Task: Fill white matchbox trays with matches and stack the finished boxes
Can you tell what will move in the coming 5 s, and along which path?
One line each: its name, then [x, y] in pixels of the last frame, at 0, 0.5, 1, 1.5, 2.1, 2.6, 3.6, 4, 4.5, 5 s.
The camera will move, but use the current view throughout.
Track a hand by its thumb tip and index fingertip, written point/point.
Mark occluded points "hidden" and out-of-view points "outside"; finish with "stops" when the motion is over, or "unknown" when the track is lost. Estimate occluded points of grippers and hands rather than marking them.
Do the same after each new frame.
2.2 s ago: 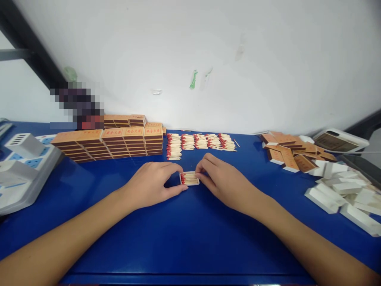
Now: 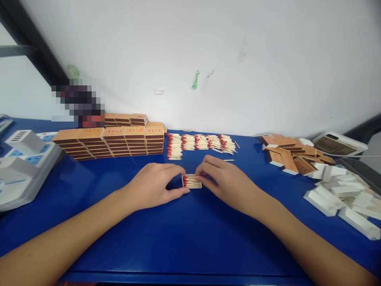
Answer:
red-tipped match: [228, 160] [228, 161] [194, 177] [194, 179] hidden hidden hidden hidden hidden hidden
red-tipped match: hidden hidden hidden hidden hidden hidden hidden hidden [225, 150] [215, 150]
right hand: [199, 176]/[198, 178] [230, 158]/[233, 159] [200, 178]/[200, 180] [200, 178]/[197, 180] [232, 153]/[235, 155] [231, 151]/[234, 156] [198, 181]/[196, 183] [195, 180]/[196, 182] [223, 152]/[231, 156] [217, 154]/[220, 159]

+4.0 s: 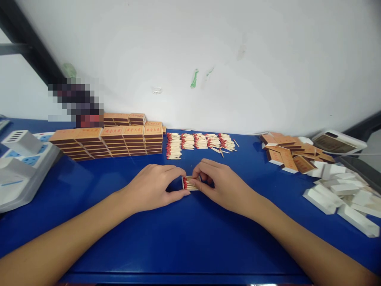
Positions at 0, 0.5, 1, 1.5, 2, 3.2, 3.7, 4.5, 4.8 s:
red-tipped match: hidden [224, 148] [214, 149] [193, 178] hidden hidden hidden hidden hidden
red-tipped match: hidden hidden hidden hidden hidden hidden [215, 153] [191, 180] [191, 180]
right hand: [194, 179]/[195, 182] [223, 150]/[230, 155] [216, 153]/[219, 157] [196, 178]/[195, 180] [224, 152]/[222, 152] [216, 154]/[217, 156] [220, 155]/[224, 159] [199, 180]/[200, 185] [201, 178]/[199, 182]

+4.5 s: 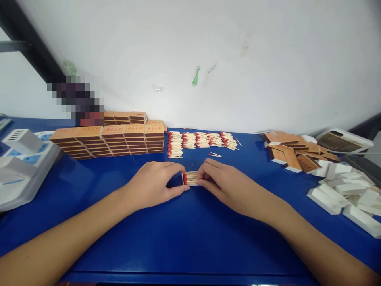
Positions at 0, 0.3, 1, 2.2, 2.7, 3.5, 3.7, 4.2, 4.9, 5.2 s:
red-tipped match: [216, 154] [216, 154] [211, 158] [191, 176] [191, 177] hidden hidden hidden hidden hidden
left hand: [186, 186]/[185, 174] [187, 186]/[185, 174] [185, 185]/[184, 172] [187, 184]/[184, 174] [186, 185]/[185, 173] [185, 184]/[184, 172] [184, 183]/[183, 172] [185, 183]/[182, 172] [184, 180]/[179, 171] [183, 179]/[178, 170]
right hand: [201, 179]/[202, 184] [202, 177]/[201, 182] [213, 157]/[215, 161] [194, 176]/[189, 177] [192, 177]/[187, 176] [201, 171]/[192, 172] [224, 148]/[219, 150] [284, 134]/[289, 137] [309, 143]/[315, 146] [294, 139]/[295, 144]

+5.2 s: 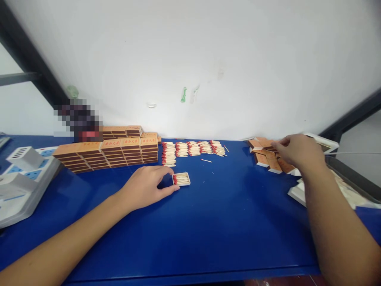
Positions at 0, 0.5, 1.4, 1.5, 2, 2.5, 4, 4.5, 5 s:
white matchbox tray full of matches: [181, 180] [181, 178] [178, 175] [178, 174] [177, 165] [180, 169] hidden hidden hidden
orange matchbox sleeve: hidden [204, 142] [166, 125] [187, 129] [193, 165] [191, 166] hidden [65, 145] [66, 146]
left hand: [177, 186]/[173, 178] [176, 184]/[172, 178] [173, 182]/[170, 175] [173, 180]/[170, 173] [174, 174]/[170, 164] [177, 179]/[173, 167] unknown
right hand: [274, 145]/[276, 149] [204, 139]/[207, 147] [170, 125]/[175, 131] [189, 127]/[196, 135] [197, 159]/[205, 171] [196, 162]/[202, 172] [201, 170]/[194, 172] [201, 170]/[196, 173] [208, 160]/[206, 163]

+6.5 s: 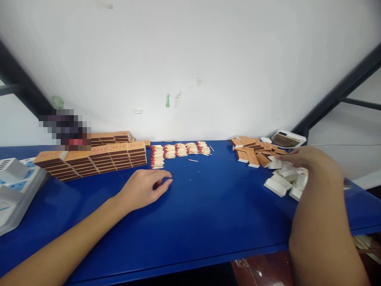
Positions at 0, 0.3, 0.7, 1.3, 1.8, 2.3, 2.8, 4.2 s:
white matchbox tray: hidden [284, 132] [176, 181] [175, 182] [176, 181] [177, 180] [187, 185] [180, 185]
red-tipped match: [193, 160] [193, 160] [193, 160] [192, 161] [180, 181] [186, 173] [189, 172] hidden
left hand: [169, 181]/[171, 178] [168, 180]/[171, 178] [172, 192]/[173, 174] [177, 192]/[178, 178] [175, 190]/[174, 185] [173, 182]/[176, 182] [177, 188]/[181, 175] [180, 196]/[179, 181]

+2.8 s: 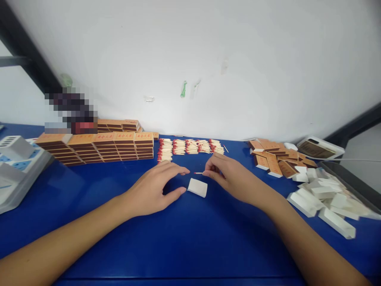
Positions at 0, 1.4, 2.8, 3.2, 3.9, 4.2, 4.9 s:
white matchbox tray: [197, 188] [188, 185] stops
left hand: [185, 189]/[191, 174] [187, 198]/[188, 181] [185, 195]/[189, 168] [186, 195]/[189, 168] stops
right hand: [206, 171]/[209, 175] [211, 161]/[213, 164] [196, 184]/[196, 186] [196, 184]/[197, 186] [194, 183]/[194, 186] [200, 173]/[199, 177] [219, 155]/[222, 158]

